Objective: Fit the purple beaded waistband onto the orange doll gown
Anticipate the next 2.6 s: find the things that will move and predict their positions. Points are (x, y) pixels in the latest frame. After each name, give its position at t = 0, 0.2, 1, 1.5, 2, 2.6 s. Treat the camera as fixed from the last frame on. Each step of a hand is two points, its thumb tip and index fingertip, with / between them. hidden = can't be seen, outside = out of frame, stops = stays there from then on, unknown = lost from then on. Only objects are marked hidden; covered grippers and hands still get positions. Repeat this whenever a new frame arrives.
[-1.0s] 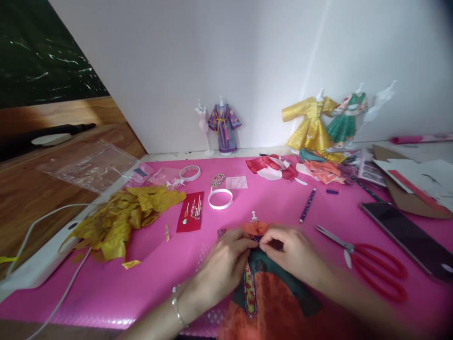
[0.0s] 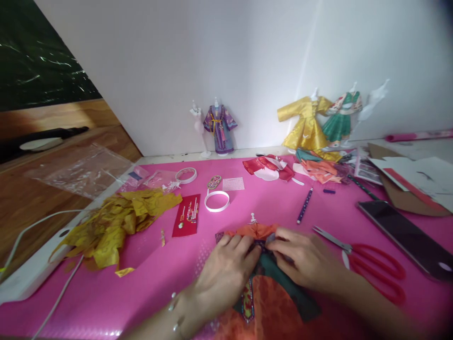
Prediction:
left hand: (251, 260)/(261, 254) (253, 262)/(264, 251) (257, 264)/(263, 255) (256, 265)/(263, 254) (229, 225)/(236, 218) (218, 225)/(217, 228)
right hand: (277, 251)/(267, 254) (277, 251)/(268, 255) (276, 256)/(265, 261) (277, 256)/(267, 263) (282, 248)/(270, 253) (287, 239)/(277, 243)

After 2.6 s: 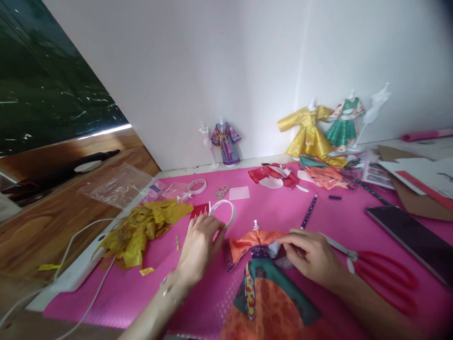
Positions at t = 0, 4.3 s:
white tape roll: (222, 213) outside
left hand: (223, 230)/(223, 233) outside

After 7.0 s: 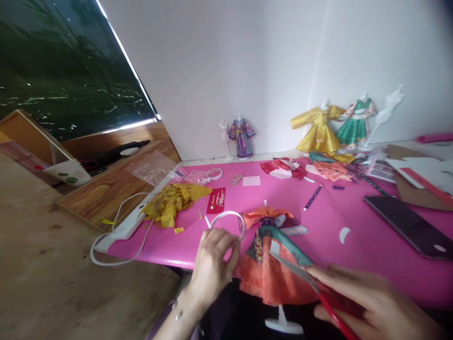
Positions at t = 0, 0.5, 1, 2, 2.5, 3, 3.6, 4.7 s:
white tape roll: (227, 228) (224, 188) stops
red-handled scissors: (318, 286) (314, 277) (310, 268) (308, 272) (347, 219) stops
small white piece of tape: (275, 247) (276, 244) (276, 241) (274, 232) (256, 221) (266, 227) (276, 240) (274, 215)
left hand: (236, 243)/(239, 247) (232, 195)/(230, 191) (234, 190)/(233, 187) (269, 229)/(267, 235) (253, 223)/(252, 228) (263, 239)/(264, 235) (268, 255)/(274, 248) (277, 243)/(277, 234)

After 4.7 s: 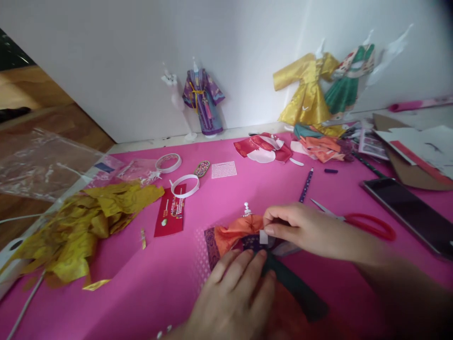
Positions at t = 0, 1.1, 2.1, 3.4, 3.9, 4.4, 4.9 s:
small white piece of tape: (264, 237) (259, 244) (260, 244) (260, 231) (250, 242) (255, 252) (254, 247)
left hand: (278, 306)/(273, 276) (264, 292)/(274, 279) (265, 288)/(274, 279) (257, 277)/(254, 273) (245, 241)/(241, 255) (248, 253)/(246, 264) (249, 253)/(250, 258)
right hand: (264, 227)/(273, 237) (261, 232)/(274, 244) (262, 231)/(274, 243) (263, 224)/(269, 235) (257, 239)/(258, 251) (261, 244)/(263, 252) (263, 238)/(261, 241)

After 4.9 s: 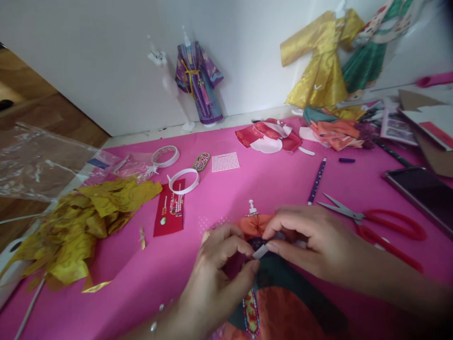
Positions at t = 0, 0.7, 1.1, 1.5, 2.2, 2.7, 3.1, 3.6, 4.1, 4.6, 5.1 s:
small white piece of tape: (260, 251) (269, 240) (264, 244) stops
left hand: (255, 259)/(256, 265) (252, 264)/(262, 262) (269, 289)/(273, 284) (274, 291)/(273, 281) (272, 292)/(273, 283) (261, 281)/(267, 273) (265, 282)/(270, 269) (265, 281)/(270, 268) (265, 283)/(269, 270) stops
right hand: (270, 242)/(268, 246) (273, 229)/(278, 242) (270, 235)/(275, 248) (269, 235)/(277, 249) (270, 233)/(275, 248) (271, 235)/(277, 248) (274, 234)/(280, 247) (280, 231)/(284, 245) (279, 236)/(280, 249) (276, 234)/(282, 251) (270, 235)/(275, 248)

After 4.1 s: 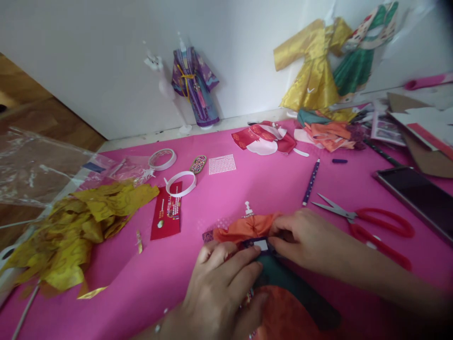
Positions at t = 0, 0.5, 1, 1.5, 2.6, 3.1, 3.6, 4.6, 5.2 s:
orange and green doll gown on mannequin: (272, 286) (272, 286) (272, 286) (272, 286) (265, 287) (260, 281) (257, 276) (257, 279) (259, 282)
small white piece of tape: (261, 246) (261, 246) (261, 246) (260, 246) (256, 250) stops
left hand: (262, 284)/(265, 270) (263, 285)/(265, 269) (261, 285)/(265, 272) (237, 246)/(243, 249) (243, 251)/(253, 250) (245, 250)/(247, 249) (245, 256)/(247, 255) (243, 252)/(245, 254) (246, 252)/(246, 256)
right hand: (275, 237)/(276, 249) (272, 235)/(278, 251) (266, 236)/(271, 249) (266, 240)/(271, 251) (266, 243)/(268, 255) (263, 249)/(266, 255) (261, 252)/(262, 260) (261, 252)/(263, 261) (262, 249)/(265, 258)

